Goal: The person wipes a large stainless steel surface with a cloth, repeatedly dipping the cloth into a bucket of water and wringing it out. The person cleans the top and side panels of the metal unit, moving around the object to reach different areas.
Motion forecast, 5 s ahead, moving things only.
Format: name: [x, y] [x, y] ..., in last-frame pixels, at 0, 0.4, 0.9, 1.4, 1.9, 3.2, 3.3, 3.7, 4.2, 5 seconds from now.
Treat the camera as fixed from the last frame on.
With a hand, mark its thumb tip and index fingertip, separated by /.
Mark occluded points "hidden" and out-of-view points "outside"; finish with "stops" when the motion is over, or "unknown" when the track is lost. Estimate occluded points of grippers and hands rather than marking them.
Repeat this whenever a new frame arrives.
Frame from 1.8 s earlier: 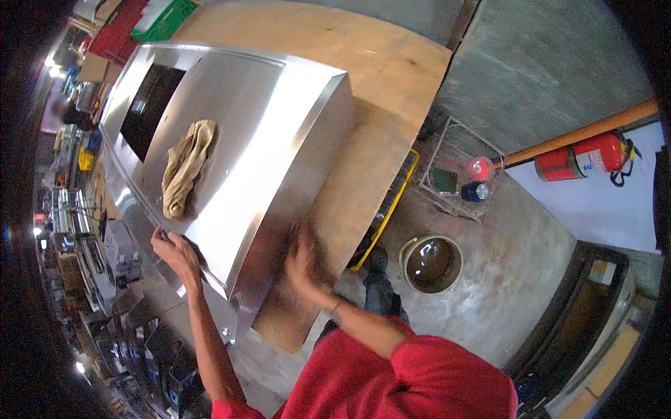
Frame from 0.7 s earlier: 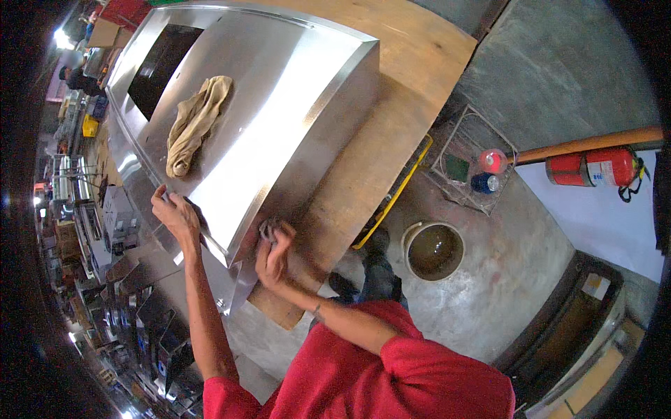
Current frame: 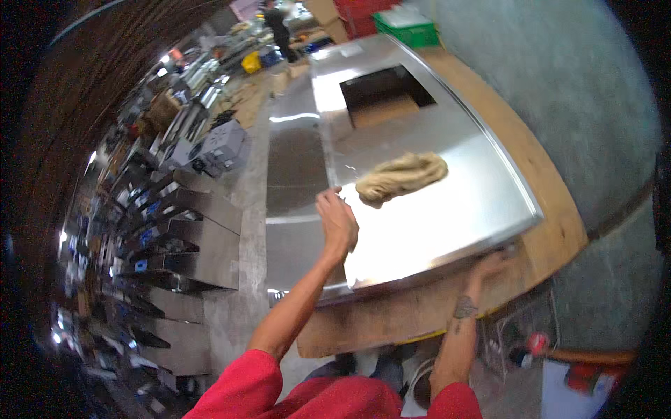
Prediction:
small gray cloth: [507, 251] [449, 270] [379, 278] [388, 284] [365, 290] [383, 273] [362, 284] [370, 285] [334, 298] [365, 283]
left hand: [343, 204]/[337, 191] [342, 208]/[337, 195] [336, 198]/[333, 185] [350, 193]/[346, 183] [356, 188]/[355, 178] [349, 189]/[349, 180] [351, 188]/[350, 178] [346, 187]/[348, 179] [352, 187]/[353, 178] [376, 182]/[372, 174]
right hand: [508, 240]/[517, 238] [451, 276]/[463, 269] [396, 281]/[418, 276] [389, 285]/[405, 284] [366, 291]/[385, 292] [368, 280]/[382, 280] [359, 286]/[371, 286] [368, 284]/[379, 284] [335, 297]/[349, 300] [339, 293]/[359, 293]

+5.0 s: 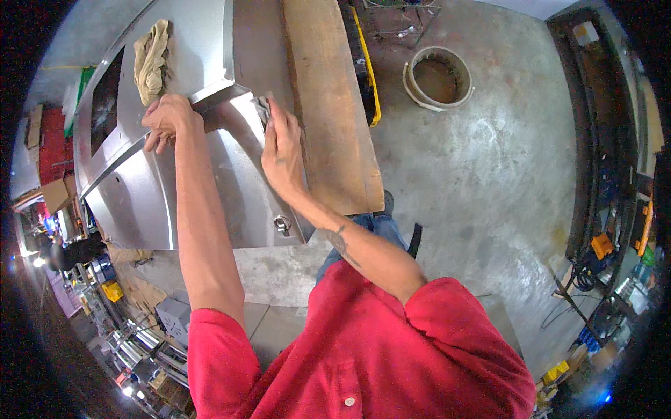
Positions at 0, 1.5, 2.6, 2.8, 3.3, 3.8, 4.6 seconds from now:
beige cloth: [151, 61] [155, 46] [120, 229] [94, 203] [94, 140] [104, 132] [98, 128]
small gray cloth: [263, 108] [330, 217] [190, 95] [228, 74] [223, 62] [228, 60] [195, 9]
left hand: [167, 104]/[160, 109] [178, 64]/[170, 47] [126, 235]/[114, 228] [97, 204]/[93, 195] [110, 128]/[95, 130] [125, 125]/[108, 124] [116, 126]/[104, 124]
right hand: [275, 142]/[277, 119] [334, 229]/[349, 207] [192, 100]/[187, 89] [228, 75]/[229, 63] [233, 59]/[222, 50] [237, 61]/[230, 41] [208, 17]/[192, 9]

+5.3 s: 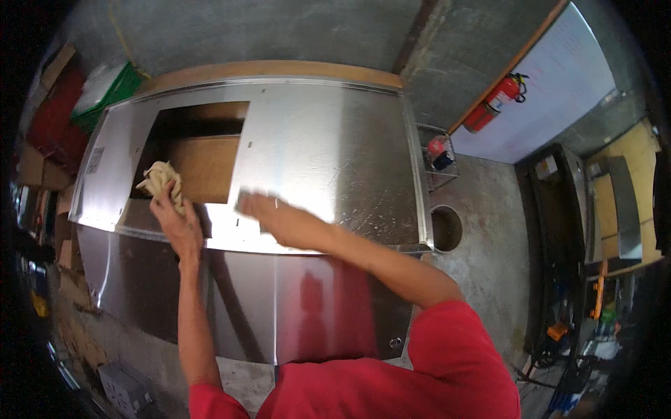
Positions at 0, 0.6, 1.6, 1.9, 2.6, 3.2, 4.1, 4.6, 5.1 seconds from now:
beige cloth: [161, 182] [167, 175] [181, 174] [151, 178] [117, 171] [110, 167] [112, 162] [114, 158] [66, 157]
small gray cloth: [248, 199] [385, 91] [288, 77] [226, 82] [265, 113] [261, 227] [172, 210] [418, 220] [101, 200]
left hand: [184, 196]/[172, 178] [184, 193]/[173, 177] [206, 197]/[191, 176] [171, 200]/[156, 183] [128, 188]/[122, 173] [121, 178]/[115, 163] [118, 175]/[113, 160] [122, 171]/[115, 158] [75, 167]/[69, 157]
right hand: [283, 213]/[259, 195] [371, 92]/[374, 87] [288, 82]/[289, 75] [227, 87]/[226, 81] [286, 127]/[279, 113] [269, 248]/[258, 230] [183, 232]/[183, 216] [418, 231]/[425, 218] [109, 219]/[106, 203]

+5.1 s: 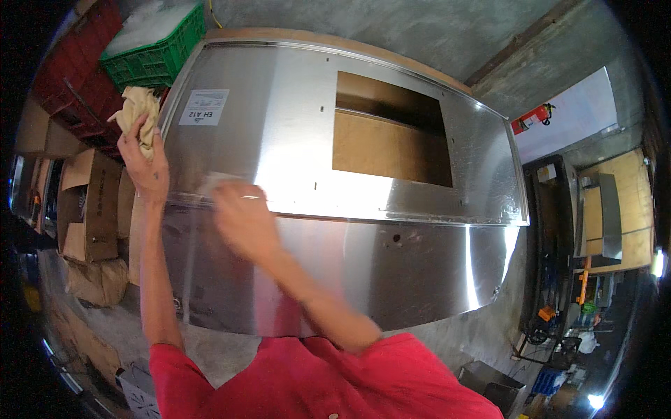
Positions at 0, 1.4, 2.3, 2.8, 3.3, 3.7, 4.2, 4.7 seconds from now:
beige cloth: [137, 113] [106, 196] [133, 141] [133, 147] [131, 150] [136, 145] [135, 143] [132, 149]
small gray cloth: [217, 184] [161, 157] [218, 48] [324, 54] [326, 56] [377, 70] [326, 75] [297, 117]
left hand: [157, 131]/[145, 113] [121, 201]/[110, 193] [146, 154]/[140, 143] [144, 161]/[136, 149] [139, 165]/[132, 153] [142, 161]/[136, 148] stops
right hand: [236, 212]/[232, 189] [185, 147]/[163, 142] [231, 53]/[230, 45] [319, 56]/[324, 54] [333, 65]/[327, 57] [372, 68]/[377, 65] [325, 86]/[321, 79] [311, 132]/[296, 120]

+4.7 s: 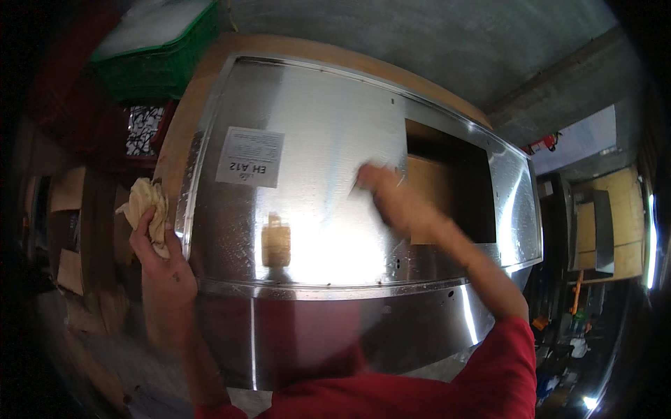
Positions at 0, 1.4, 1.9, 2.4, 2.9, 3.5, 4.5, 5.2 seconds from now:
beige cloth: [148, 208] [122, 206] [119, 196] [202, 147] [424, 251] [448, 220] [452, 224] [443, 217]
small gray cloth: [364, 176] [499, 146] [507, 211] [447, 287] [536, 266] [515, 285] [515, 306] [496, 317]
left hand: [169, 225]/[156, 205] [126, 219]/[115, 205] [131, 197]/[118, 178] [203, 175]/[188, 144] [410, 273]/[422, 248] [436, 237]/[450, 219] [443, 242]/[449, 221] [434, 235]/[441, 214]
right hand: [379, 196]/[362, 180] [500, 143]/[503, 132] [507, 227]/[509, 211] [438, 301]/[450, 289] [531, 268]/[534, 269] [507, 291]/[517, 286] [509, 308]/[517, 303] [487, 325]/[498, 319]

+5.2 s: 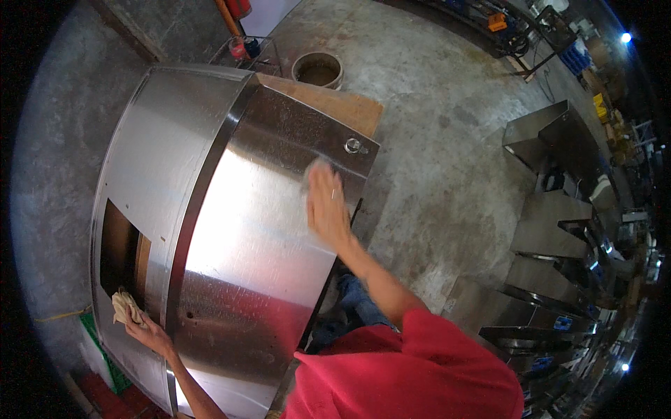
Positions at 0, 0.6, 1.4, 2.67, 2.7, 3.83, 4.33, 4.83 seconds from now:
beige cloth: [126, 308] [125, 311] [121, 301] [124, 288] [125, 291] [120, 305] [185, 415] outside
small gray cloth: [312, 175] [346, 212] [373, 165] [334, 155] [321, 161] [187, 323] [183, 302] [180, 317]
left hand: [137, 314]/[125, 308] [137, 314]/[123, 311] [132, 303]/[117, 298] [139, 294]/[125, 287] [140, 296]/[126, 289] [134, 306]/[122, 301] [197, 416]/[188, 414] outside
right hand: [315, 196]/[319, 170] [356, 192]/[364, 182] [380, 174]/[388, 164] [300, 216]/[302, 189] [290, 219]/[293, 191] [191, 309]/[180, 288] [173, 307]/[173, 294] [177, 314]/[172, 301]

